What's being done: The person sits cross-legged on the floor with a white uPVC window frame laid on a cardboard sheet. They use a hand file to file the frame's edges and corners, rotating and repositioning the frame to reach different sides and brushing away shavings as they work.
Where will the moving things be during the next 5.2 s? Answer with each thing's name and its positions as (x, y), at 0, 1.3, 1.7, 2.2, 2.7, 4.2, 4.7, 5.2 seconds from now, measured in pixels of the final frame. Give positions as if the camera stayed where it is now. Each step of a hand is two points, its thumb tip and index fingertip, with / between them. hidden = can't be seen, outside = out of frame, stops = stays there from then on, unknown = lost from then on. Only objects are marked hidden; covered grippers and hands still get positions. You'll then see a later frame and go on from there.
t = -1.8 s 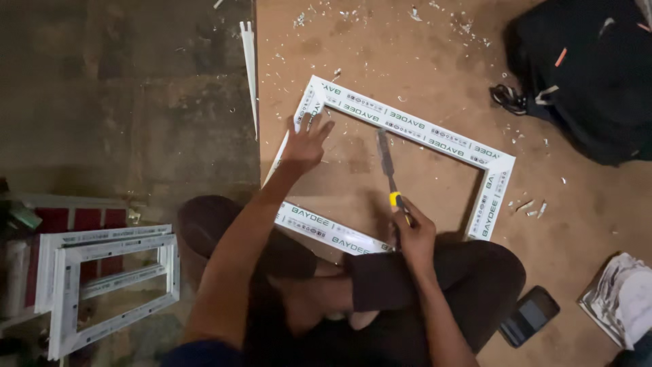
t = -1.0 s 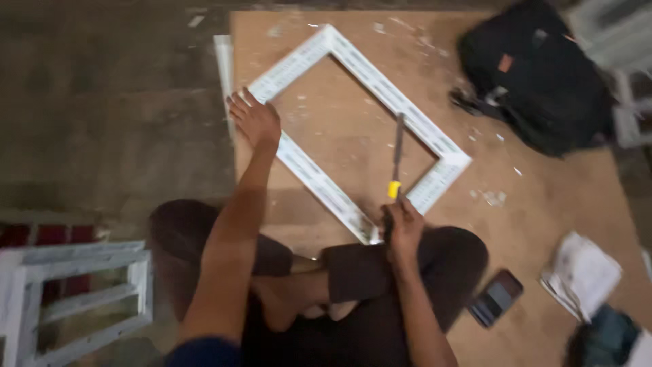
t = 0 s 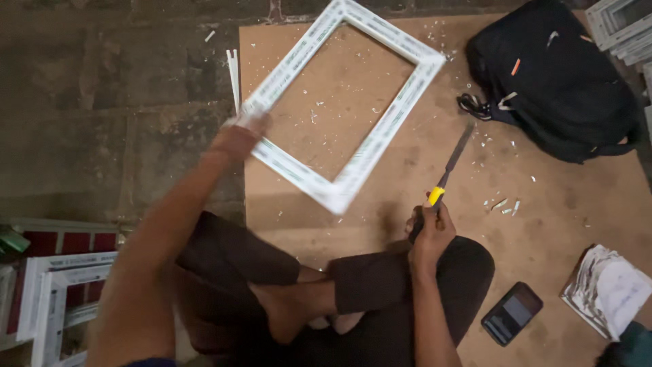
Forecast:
white uPVC window frame: (340, 102) (317, 183) (311, 186) (311, 186) (308, 197) (301, 201) (306, 200) (308, 202)
yellow-and-black handled chisel-like file: (441, 185) (384, 195) (373, 203) (427, 171) (458, 91) (447, 121) (447, 87) (446, 84)
left hand: (267, 145)/(270, 130) (318, 236)/(316, 212) (335, 164)/(342, 171) (368, 180)/(370, 180) (398, 248)/(413, 231) (397, 257)/(411, 228) (404, 250)/(414, 226) (404, 254)/(416, 228)
right hand: (428, 203)/(427, 195) (387, 217)/(389, 208) (390, 228)/(388, 207) (392, 170)/(387, 175) (421, 91)/(414, 97) (411, 114)/(404, 122) (410, 85)/(402, 94) (411, 85)/(404, 95)

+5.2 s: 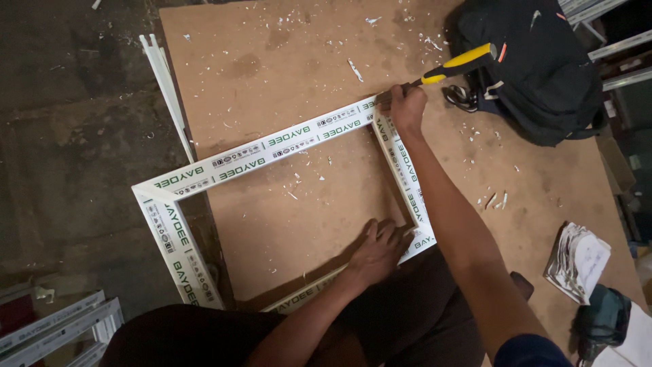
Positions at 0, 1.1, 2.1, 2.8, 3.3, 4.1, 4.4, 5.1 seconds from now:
yellow-and-black handled chisel-like file: (434, 77) (462, 216) (432, 192) (430, 189) stops
left hand: (402, 263)/(411, 233) (347, 168)/(346, 168) (359, 114)/(353, 113) (356, 117)/(352, 115) (358, 69)/(360, 61) (367, 89)/(362, 90) (369, 102)/(365, 98) (359, 94)/(363, 93)
right hand: (393, 79)/(385, 90) (418, 196)/(413, 190) (400, 175)/(392, 173) stops

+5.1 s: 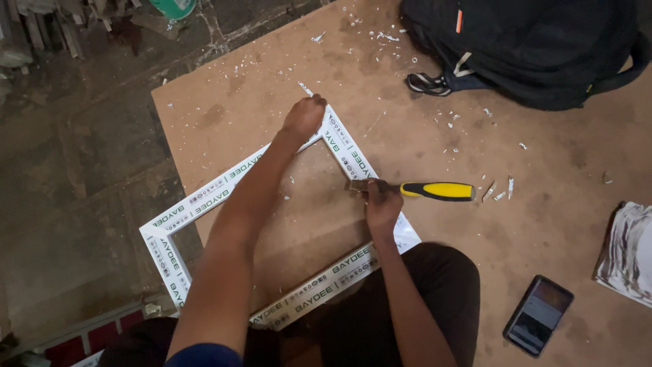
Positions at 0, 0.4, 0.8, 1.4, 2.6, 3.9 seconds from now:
left hand: (320, 108)/(326, 105) (328, 109)/(327, 109) (327, 106)/(325, 108) (329, 105)/(327, 107) (329, 102)/(330, 103) (330, 123)/(334, 117)

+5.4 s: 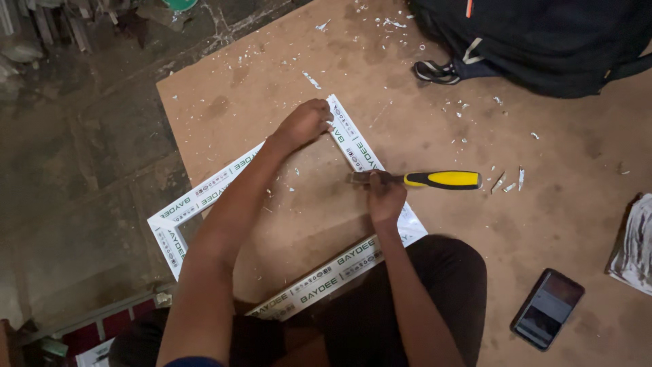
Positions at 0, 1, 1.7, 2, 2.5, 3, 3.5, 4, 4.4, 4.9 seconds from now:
white uPVC window frame: (288, 222) (288, 222) (288, 222) (285, 221) (287, 212) (299, 225) (301, 229) (300, 231) (301, 236) (304, 238)
yellow-and-black handled chisel-like file: (415, 179) (414, 184) (399, 189) (348, 213) outside outside (350, 312) (339, 213) (337, 191) (338, 190)
left hand: (334, 126)/(334, 120) (314, 63)/(313, 60) (283, 92)/(276, 88) (260, 164)/(252, 152) (294, 284)/(291, 274) (307, 308)/(306, 300) (312, 311)/(313, 307) (306, 200)/(303, 185) (343, 150)/(320, 114) (344, 153)/(323, 119)
right hand: (374, 171)/(369, 172) (372, 176)/(369, 177) (362, 165)/(360, 157) (335, 194)/(327, 178) outside outside (348, 327)/(334, 325) (340, 225)/(333, 234) (340, 200)/(331, 214) (341, 203)/(332, 218)

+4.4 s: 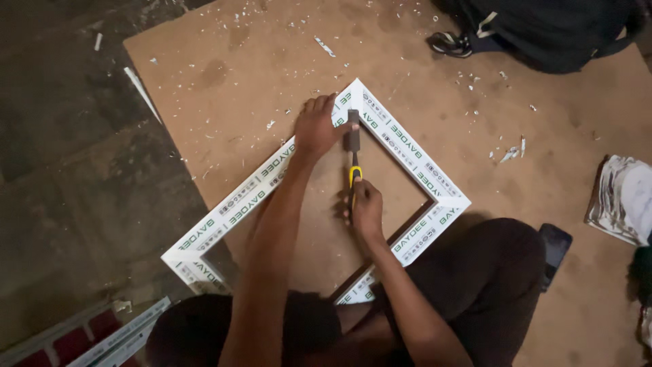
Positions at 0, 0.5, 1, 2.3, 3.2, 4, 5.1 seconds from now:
yellow-and-black handled chisel-like file: (354, 168) (357, 166) (355, 166) (360, 149) (366, 165) (366, 161) (365, 149)
right hand: (359, 178)/(348, 193) (362, 180)/(353, 196) (360, 178)/(351, 193) (363, 152)/(352, 168) (369, 176)/(361, 193) (371, 170)/(364, 188) (370, 147)/(359, 159)

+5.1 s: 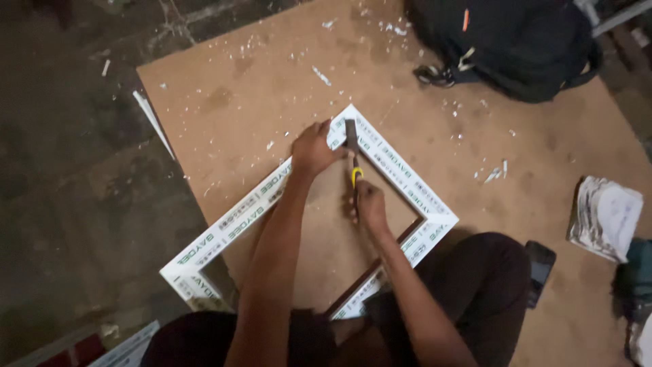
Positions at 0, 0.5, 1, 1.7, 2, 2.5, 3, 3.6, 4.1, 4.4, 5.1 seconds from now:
white uPVC window frame: (311, 238) (314, 236) (293, 228) (287, 183) (295, 178) (294, 176) (277, 173) (282, 166) (276, 168) (275, 170) (299, 145)
yellow-and-black handled chisel-like file: (356, 169) (400, 142) (420, 158) (420, 158) (420, 158) (420, 158) (420, 158) (420, 158) (414, 151) (454, 161) (480, 172)
left hand: (353, 147)/(331, 113) (342, 145)/(329, 111) (330, 116)/(315, 95) (300, 273)/(308, 260) (301, 291)/(301, 280) (320, 289)/(327, 269) (323, 293)/(326, 279) (328, 305)/(325, 291) (335, 308)/(327, 296) (314, 289)/(315, 268) (345, 272)/(348, 245)
right hand: (361, 167)/(351, 179) (411, 146)/(422, 140) (389, 177)/(391, 150) (398, 190)/(418, 175) (395, 200)/(406, 193) (393, 202)/(382, 193) (401, 200)/(388, 188) (460, 148)/(463, 140) (415, 161)/(424, 146) (463, 158)/(477, 151) (454, 161)/(460, 154)

